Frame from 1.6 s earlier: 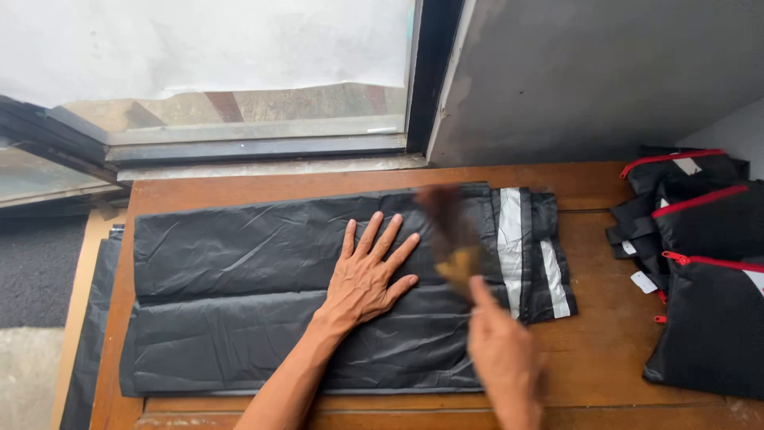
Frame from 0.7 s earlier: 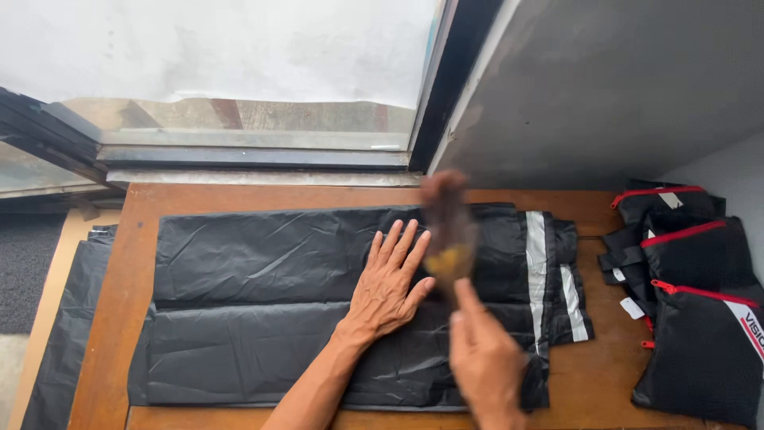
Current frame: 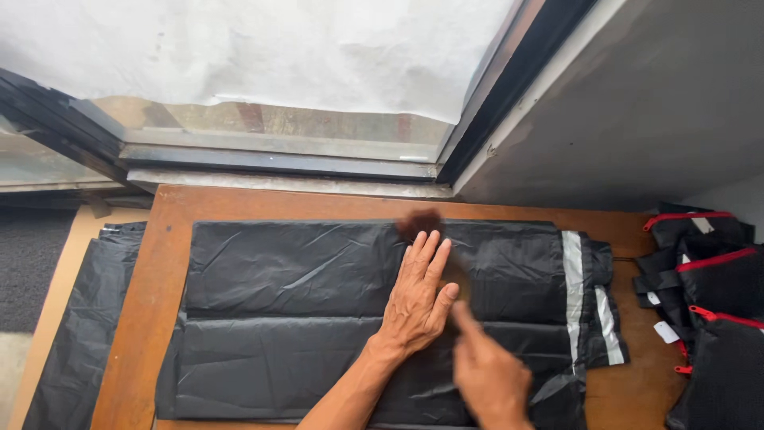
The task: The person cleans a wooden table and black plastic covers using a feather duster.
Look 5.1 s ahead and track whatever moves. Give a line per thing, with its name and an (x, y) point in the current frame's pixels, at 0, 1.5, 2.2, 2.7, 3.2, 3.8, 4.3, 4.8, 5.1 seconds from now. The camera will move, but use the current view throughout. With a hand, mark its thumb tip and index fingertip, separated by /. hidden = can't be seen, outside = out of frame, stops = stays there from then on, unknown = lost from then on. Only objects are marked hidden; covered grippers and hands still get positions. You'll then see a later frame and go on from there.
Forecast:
brown feather duster: (451, 284) (431, 283) (455, 327) (435, 397) (482, 390) (438, 385) (503, 303) (454, 257) (412, 250)
left hand: (455, 287)/(447, 244) (433, 279)/(424, 238) (430, 274)/(427, 237) (460, 301)/(455, 261) (452, 331)/(447, 291) (419, 363)/(411, 308) (395, 340)/(385, 295) (356, 300)/(341, 265) (343, 302)/(334, 269)
right hand: (466, 347)/(463, 305) (445, 349)/(445, 306) (474, 382)/(471, 352) outside/(458, 422) outside outside/(459, 421) (495, 367)/(504, 340) (456, 308)/(459, 279) (422, 306)/(425, 276)

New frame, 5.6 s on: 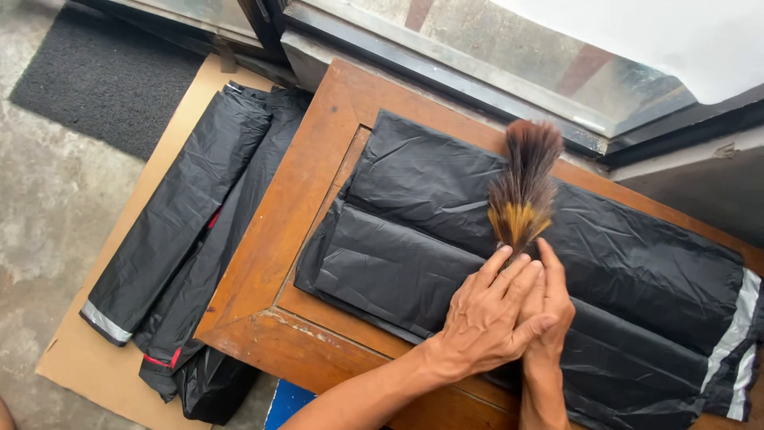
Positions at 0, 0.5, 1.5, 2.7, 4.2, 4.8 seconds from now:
brown feather duster: (522, 213) (520, 217) (477, 292) (386, 217) (604, 293) (586, 345)
black plastic cover with reflective stripes: (513, 281) (513, 281) (513, 281) (513, 281) (513, 281) (540, 286)
left hand: (551, 318)/(538, 266) (501, 275)/(509, 256) (435, 335)/(450, 318) (375, 276)/(381, 259) (557, 387)/(578, 356) (562, 351)/(562, 343)
right hand: (535, 270)/(540, 245) (554, 262)/(555, 246) (549, 271)/(552, 256) (531, 276)/(536, 254) (615, 356)/(621, 328) (596, 425)/(621, 386)

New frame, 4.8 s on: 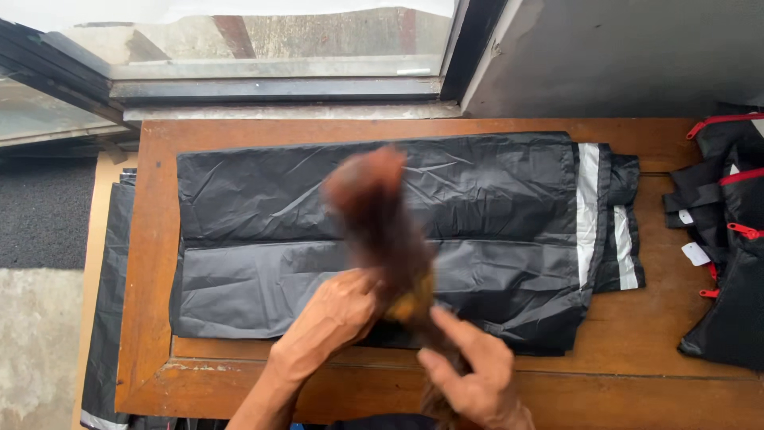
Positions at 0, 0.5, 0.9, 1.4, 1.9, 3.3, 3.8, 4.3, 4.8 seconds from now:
brown feather duster: (403, 284) (435, 260) (467, 222) (413, 245) (518, 223) (500, 220) (420, 226) (536, 208) (533, 204)
black plastic cover with reflective stripes: (388, 242) (386, 249) (387, 241) (353, 273) (356, 266) stops
left hand: (391, 297)/(390, 290) (390, 192)/(388, 171) (432, 179)/(424, 138) (383, 195)/(386, 161) (425, 198)/(418, 157) (343, 187)/(345, 145) (335, 185)/(334, 143) (345, 186)/(342, 144) (355, 188)/(350, 146)
right hand: (429, 353)/(442, 308) (444, 317)/(464, 289) (464, 291)/(482, 261) (424, 314)/(434, 272) (520, 287)/(520, 252) (497, 277)/(503, 243) (437, 282)/(437, 247) (509, 267)/(527, 248) (520, 258)/(528, 233)

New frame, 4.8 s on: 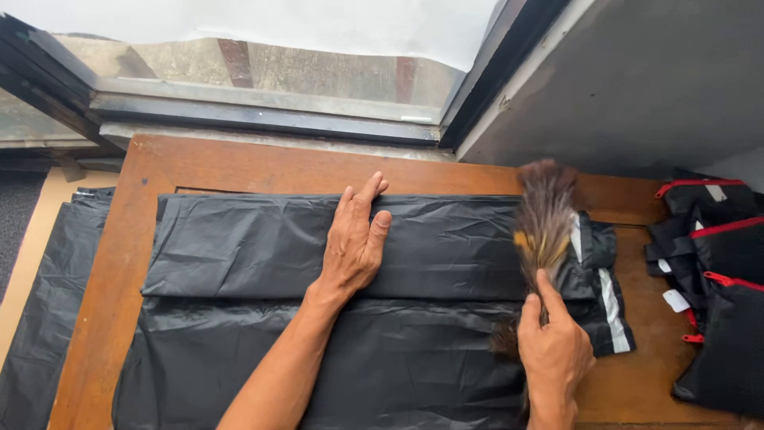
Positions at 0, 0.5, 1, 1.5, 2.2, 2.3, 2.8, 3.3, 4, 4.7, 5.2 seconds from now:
brown feather duster: (542, 245) (556, 240) (553, 240) (552, 234) (550, 229) (551, 228) (552, 228) (552, 230) (546, 227) stops
left hand: (385, 216)/(378, 174) (385, 216)/(378, 174) (391, 217)/(382, 177) (387, 211)/(381, 174) (391, 210)/(387, 177) (392, 210)/(388, 178) (393, 208)/(387, 176) (398, 202)/(391, 170) (399, 203)/(393, 173) stops
right hand: (532, 298)/(536, 274) (536, 289)/(550, 265) (535, 290)/(549, 263) (535, 283)/(551, 260) stops

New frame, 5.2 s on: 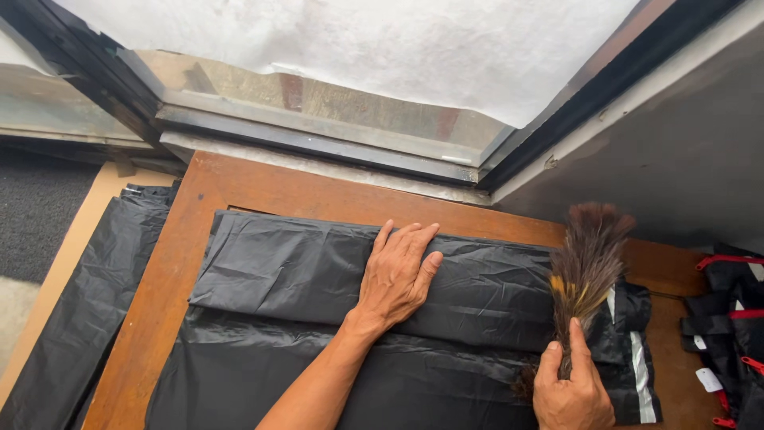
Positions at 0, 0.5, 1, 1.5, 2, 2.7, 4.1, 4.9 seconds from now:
brown feather duster: (579, 291) (581, 289) (613, 348) (396, 390) (456, 348) (243, 356) (466, 279) (223, 363)
black plastic cover with reflective stripes: (400, 332) (400, 332) (444, 401) (442, 390) (442, 390) (442, 390) (416, 327) (403, 320)
left hand: (437, 257)/(435, 228) (440, 261)/(433, 226) (474, 328)/(469, 289) (395, 327)/(383, 288) (334, 362)/(317, 310) (206, 357)/(216, 318) (310, 296)/(274, 243) (244, 243)/(244, 223)
right hand: (559, 345)/(576, 324) (558, 344)/(577, 323) (596, 407)/(612, 387) outside/(414, 413) (452, 422)/(463, 384) (271, 426)/(261, 382) (456, 340)/(469, 310) (282, 403)/(256, 376)

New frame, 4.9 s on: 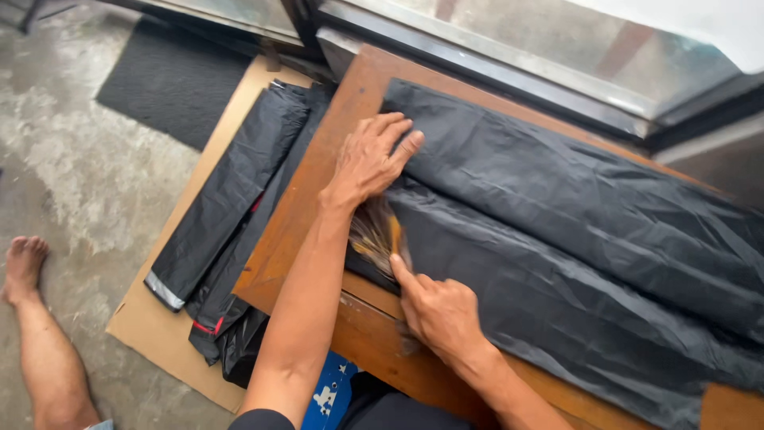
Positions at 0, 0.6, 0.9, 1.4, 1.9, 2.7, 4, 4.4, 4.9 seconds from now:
brown feather duster: (380, 241) (358, 233) (463, 250) (758, 356) outside outside outside stops
black plastic cover with reflective stripes: (561, 248) (561, 248) (561, 248) (561, 248) (561, 248) (561, 248) (561, 248) (561, 248) (562, 284)
left hand: (416, 143)/(409, 127) (387, 153)/(390, 135) (439, 177)/(445, 150) (532, 255)/(540, 206) (532, 256)/(542, 208) (501, 268)/(511, 218) (446, 344)/(501, 314) (461, 355)/(500, 320) (397, 319)/(442, 289)
right hand: (415, 290)/(399, 262) (385, 304)/(387, 266) (461, 324)/(469, 281) (666, 401)/(699, 382) (688, 388)/(717, 365) (703, 390)/(718, 365) (706, 405)/(735, 358) outside/(676, 392) outside

